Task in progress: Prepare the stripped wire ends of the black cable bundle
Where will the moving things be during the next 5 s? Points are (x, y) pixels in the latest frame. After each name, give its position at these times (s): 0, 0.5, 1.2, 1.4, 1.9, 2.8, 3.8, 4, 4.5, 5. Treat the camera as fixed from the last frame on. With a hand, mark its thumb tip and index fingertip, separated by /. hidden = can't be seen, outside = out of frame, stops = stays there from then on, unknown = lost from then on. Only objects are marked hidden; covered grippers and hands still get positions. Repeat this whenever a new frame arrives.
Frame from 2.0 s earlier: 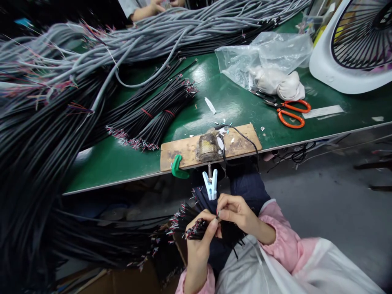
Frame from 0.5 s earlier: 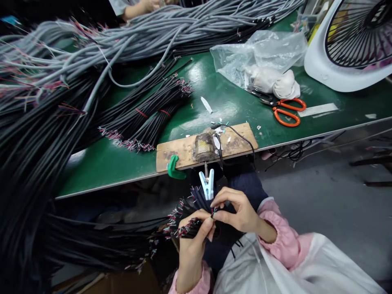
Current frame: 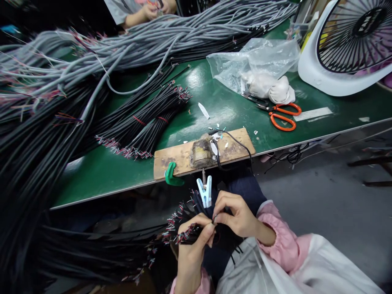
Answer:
black cable bundle with stripped ends: (190, 234) (177, 233) (181, 225) (182, 228) (204, 230) (195, 242) (201, 236) (202, 238) (197, 242) (195, 241)
left hand: (214, 220)/(214, 235) (208, 217)/(205, 222) (209, 212)/(208, 220) (210, 216)/(208, 224) (224, 223)/(224, 226) (211, 226)/(214, 234) (217, 220)/(217, 225) (219, 224)/(218, 228) (214, 227)/(219, 236) (213, 225)/(215, 235)
right hand: (212, 220)/(213, 222) (207, 179)/(198, 199) (214, 172)/(202, 199) (212, 185)/(204, 202) (206, 231)/(203, 225) (211, 223)/(215, 227) (213, 212)/(219, 220) (214, 207)/(221, 219) (218, 220)/(213, 222) (218, 222)/(217, 227)

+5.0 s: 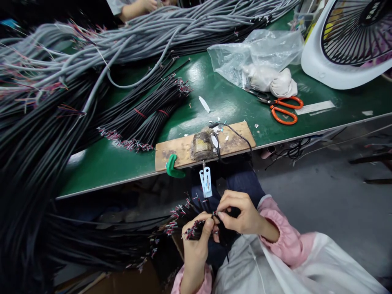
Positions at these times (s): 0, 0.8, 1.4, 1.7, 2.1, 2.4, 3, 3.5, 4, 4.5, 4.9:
black cable bundle with stripped ends: (195, 229) (185, 227) (184, 216) (185, 216) (184, 217) (185, 222) (205, 225) (201, 230) (200, 236) (196, 229) (191, 232)
left hand: (213, 215)/(216, 226) (208, 210)/(209, 219) (208, 202)/(211, 207) (210, 203)/(211, 208) (209, 204)/(209, 210) (210, 210)/(211, 218) (220, 215)/(222, 216) (216, 222)/(214, 224) (217, 223)/(219, 233) (211, 216)/(211, 217) (206, 215)/(207, 217)
right hand: (218, 213)/(217, 218) (208, 189)/(209, 195) (205, 167)/(195, 187) (206, 168)/(196, 187) (211, 164)/(201, 190) (214, 184)/(209, 200) (203, 230)/(202, 221) (211, 214)/(209, 222) (213, 204)/(204, 219) (206, 207)/(203, 213) (202, 270)/(209, 258)

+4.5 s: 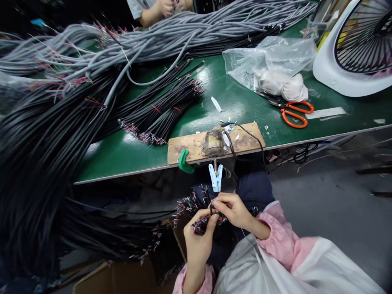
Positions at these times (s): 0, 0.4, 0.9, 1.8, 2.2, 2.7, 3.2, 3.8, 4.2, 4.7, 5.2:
black cable bundle with stripped ends: (202, 224) (197, 226) (208, 230) (205, 230) (206, 232) (208, 230) (207, 228) (207, 230) (208, 234) (207, 227) (200, 228)
left hand: (217, 212)/(217, 213) (212, 211)/(213, 213) (222, 217)/(223, 220) (220, 214)/(220, 222) (222, 215)/(220, 227) (221, 213)/(220, 225) (223, 213)/(223, 223) (221, 213)/(224, 219) (224, 220)/(224, 229) (220, 214)/(223, 224) (214, 215)/(214, 218)
right hand: (213, 203)/(209, 210) (208, 262)/(214, 253) (220, 213)/(220, 216) (221, 210)/(223, 218) (220, 209)/(222, 216) (224, 213)/(227, 222) (219, 208)/(220, 212) (228, 209)/(228, 216) (228, 222)/(221, 223) (221, 212)/(223, 216) (216, 218)/(215, 214)

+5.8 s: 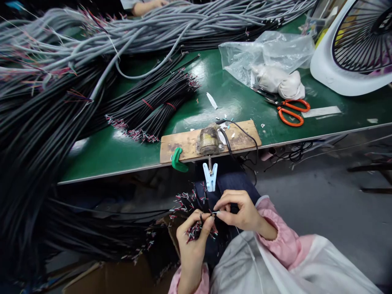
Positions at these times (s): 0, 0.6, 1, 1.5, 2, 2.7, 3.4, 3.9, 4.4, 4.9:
black cable bundle with stripped ends: (195, 229) (196, 228) (195, 218) (189, 218) (192, 211) (193, 216) (204, 218) (202, 219) (207, 225) (206, 224)
left hand: (212, 216)/(212, 225) (214, 215)/(215, 228) (216, 211)/(214, 224) (212, 203)/(211, 210) (211, 196)/(210, 202) (213, 202)/(211, 209) (217, 206)/(217, 212) (211, 209)/(214, 212) (218, 215)/(220, 215) (217, 214)/(219, 216)
right hand: (216, 211)/(213, 213) (215, 222)/(211, 214) (212, 217)/(218, 217) (220, 168)/(209, 183) (214, 163)/(201, 179) (219, 172)/(207, 189) (219, 205)/(213, 205) (222, 229)/(211, 220) (217, 221)/(215, 212) (222, 220)/(215, 210)

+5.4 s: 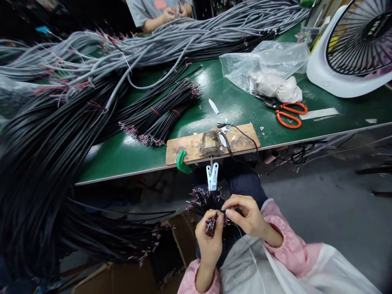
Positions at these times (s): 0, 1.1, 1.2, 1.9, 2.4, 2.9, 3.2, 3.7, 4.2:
black cable bundle with stripped ends: (211, 224) (209, 224) (210, 224) (217, 229) (209, 231) (202, 228) (198, 226) (188, 213) (188, 211)
left hand: (221, 213)/(224, 219) (221, 211)/(221, 226) (221, 211)/(222, 226) (226, 215)/(227, 217) (219, 215)/(220, 218) (217, 214)/(218, 227) (217, 213)/(218, 223) (209, 199)/(210, 208) (211, 200)/(212, 205)
right hand: (227, 212)/(220, 212) (220, 211)/(222, 217) (221, 206)/(225, 216) (224, 201)/(229, 213) (223, 211)/(225, 220) (218, 212)/(220, 217) (221, 199)/(224, 205) (216, 165)/(202, 183) (214, 165)/(210, 185)

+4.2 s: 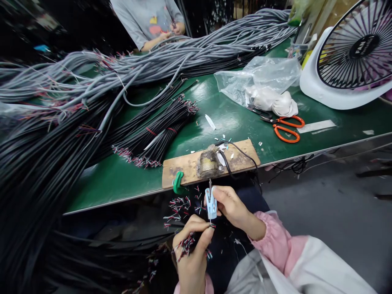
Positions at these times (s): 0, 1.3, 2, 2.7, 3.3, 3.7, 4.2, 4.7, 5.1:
black cable bundle with stripped ends: (187, 243) (203, 261) (211, 267) (218, 266) (217, 265) (222, 269) (215, 265) (213, 263) (212, 263)
left hand: (211, 226)/(213, 233) (224, 246)/(226, 254) (230, 253)/(231, 261) (235, 251)/(235, 263) (234, 249)/(235, 258) (241, 260)/(242, 265) (232, 250)/(234, 254) (229, 247)/(230, 253) (227, 246)/(228, 255)
right hand: (213, 189)/(210, 209) (224, 250)/(222, 241) (225, 244)/(236, 252) (229, 241)/(235, 252) (228, 241)/(235, 249) (229, 231)/(238, 240) (231, 250)/(231, 246) (229, 240)/(236, 245) (229, 243)/(231, 248)

